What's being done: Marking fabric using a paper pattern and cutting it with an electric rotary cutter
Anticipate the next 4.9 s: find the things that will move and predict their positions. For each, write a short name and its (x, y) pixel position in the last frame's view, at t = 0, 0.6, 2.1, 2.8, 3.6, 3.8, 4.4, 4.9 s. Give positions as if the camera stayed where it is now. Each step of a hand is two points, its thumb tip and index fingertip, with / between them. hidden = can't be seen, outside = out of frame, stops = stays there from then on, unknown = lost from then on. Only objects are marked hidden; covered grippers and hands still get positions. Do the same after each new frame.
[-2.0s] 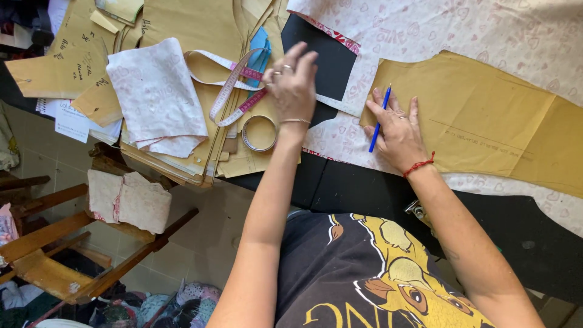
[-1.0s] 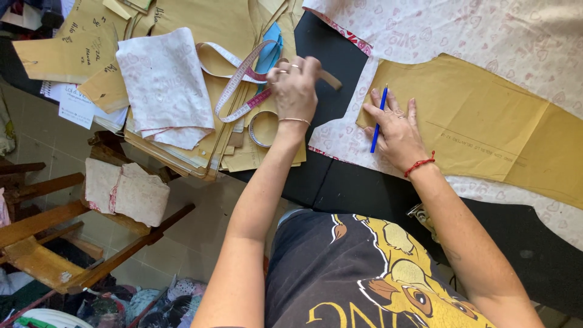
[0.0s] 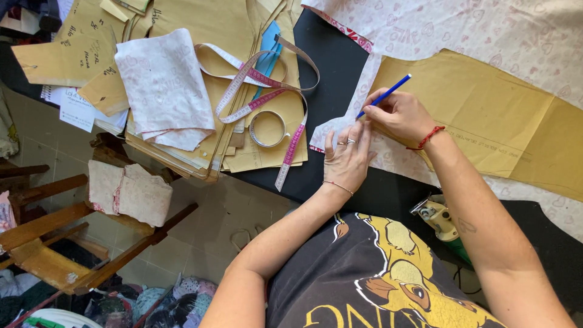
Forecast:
blue pen: (384, 96) (412, 33) (579, 250) stops
long brown paper pattern: (483, 117) (483, 117) outside outside outside outside hidden hidden
green electric rotary cutter: (442, 226) (442, 226) (442, 226) (442, 226) (442, 226) (442, 226) (442, 226) (470, 229)
left hand: (374, 153)/(369, 122) (375, 152)/(369, 120) (544, 208)/(541, 157) outside outside outside outside (501, 249)/(510, 247)
right hand: (365, 109)/(363, 105) (391, 45)/(390, 45) outside outside outside outside (514, 308)/(541, 304) (485, 262)/(505, 237)

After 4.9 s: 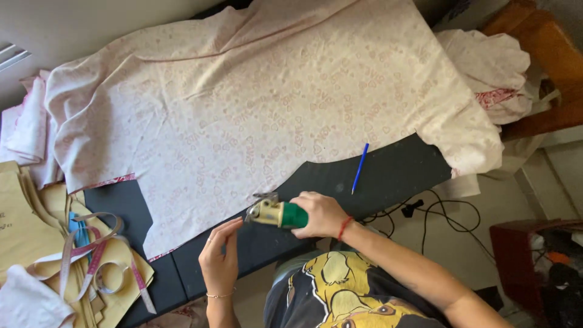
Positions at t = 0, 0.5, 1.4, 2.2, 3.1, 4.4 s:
green electric rotary cutter: (290, 215) (456, 172) (445, 140) (419, 81) (424, 42) (353, 55)
left hand: (234, 230)/(241, 223) (368, 173)/(359, 157) (406, 145)/(399, 130) (407, 142)/(403, 129) (435, 160)/(436, 165) (417, 161)/(417, 169)
right hand: (294, 232)/(292, 205) (439, 172)/(443, 166) (429, 133)/(446, 128) (403, 79)/(417, 73) (435, 55)/(415, 30) (367, 66)/(346, 54)

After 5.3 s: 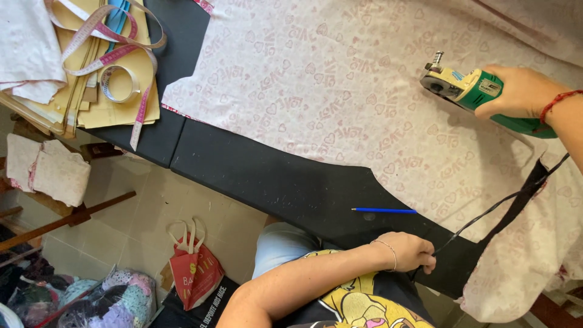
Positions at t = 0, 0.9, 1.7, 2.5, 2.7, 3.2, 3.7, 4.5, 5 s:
green electric rotary cutter: (481, 93) (393, 43) outside outside outside (499, 157) (575, 243) (552, 223) (514, 202)
left hand: (431, 260)/(426, 272) (372, 222)/(369, 233) (334, 201)/(334, 212) (329, 199)/(330, 210) (333, 202)/(332, 217) (392, 251)/(381, 249) (460, 265)/(465, 260) (456, 256)/(472, 239) (452, 279)/(475, 244)
right hand: (478, 116)/(476, 82) (394, 68)/(394, 49) (306, 21)/(311, 2) (260, 6)/outside (285, 29)/(295, 6) (493, 186)/(510, 147) (571, 273)/(579, 234) (553, 250)/(547, 213) (511, 227)/(510, 193)

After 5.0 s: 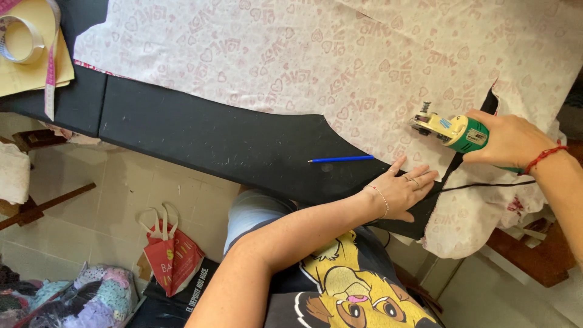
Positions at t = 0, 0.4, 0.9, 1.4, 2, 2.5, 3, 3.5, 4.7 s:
green electric rotary cutter: (466, 134) (434, 122) (383, 104) (317, 84) (283, 101) (274, 114) (248, 81) (192, 45) (95, 85)
left hand: (412, 221)/(433, 184) (347, 135)/(354, 132) (332, 138)/(345, 133) (338, 147)/(350, 143) (192, 118)/(201, 125) (197, 94)/(203, 96) (194, 94)/(201, 93) (200, 99)/(210, 96) (95, 33)/(79, 24)
right hand: (464, 160)/(463, 126) (435, 146)/(431, 118) (384, 130)/(387, 103) (318, 109)/(320, 85) (282, 124)/(288, 100) (265, 135)/(281, 113) (241, 98)/(252, 75) (189, 66)/(201, 46) (53, 69)/(121, 78)

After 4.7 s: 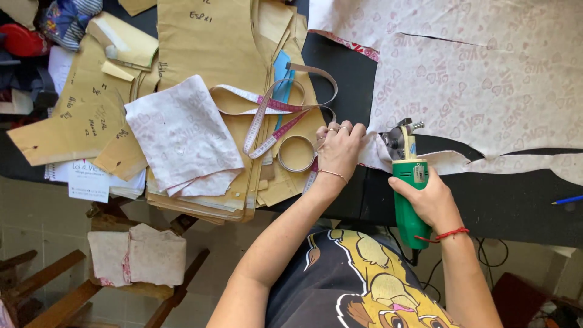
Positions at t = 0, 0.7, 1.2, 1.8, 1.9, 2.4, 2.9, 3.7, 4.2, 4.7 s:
green electric rotary cutter: (411, 185) (399, 161) (398, 119) (403, 73) (408, 73) (439, 73) (427, 77) hidden hidden (519, 188)
fabric offcut strip: (446, 162) (445, 159) (367, 152) (371, 153) (374, 152) (390, 158) (397, 163) outside (143, 251) hidden
small folded heart-print fabric piece: (182, 135) (182, 135) (182, 135) (182, 135) (182, 135) (182, 135) (182, 135) (182, 135) (182, 135) (191, 113)
left hand: (367, 139)/(359, 135) (351, 141)/(367, 131) (342, 140)/(359, 132) (341, 144)/(353, 136) (340, 144)/(353, 137) (350, 151)/(358, 141) (357, 167)/(365, 166) outside (154, 251)/(134, 250) (180, 152)/(155, 161)
right hand: (385, 181)/(410, 173) (374, 156)/(406, 154) (376, 115)/(409, 114) (388, 63)/(412, 68) (394, 72)/(404, 71) (430, 92)/(432, 74) (423, 92)/(422, 74) unknown

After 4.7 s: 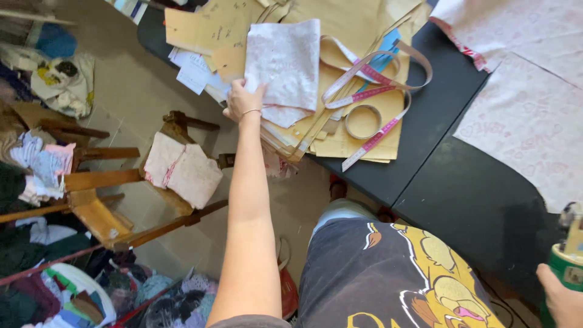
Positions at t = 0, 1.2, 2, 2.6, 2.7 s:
green electric rotary cutter: (568, 264) (510, 263) stops
small folded heart-print fabric piece: (282, 71) (556, 181) (453, 182) (439, 181) (440, 182)
left hand: (266, 83)/(245, 82) (582, 152)/(582, 153) (371, 134)/(375, 132) (394, 160)/(386, 129) (393, 168)/(386, 135)
right hand: (543, 260)/(567, 273) outside (540, 231)/(553, 227) (471, 188)/(490, 177) (481, 186)/(491, 180)

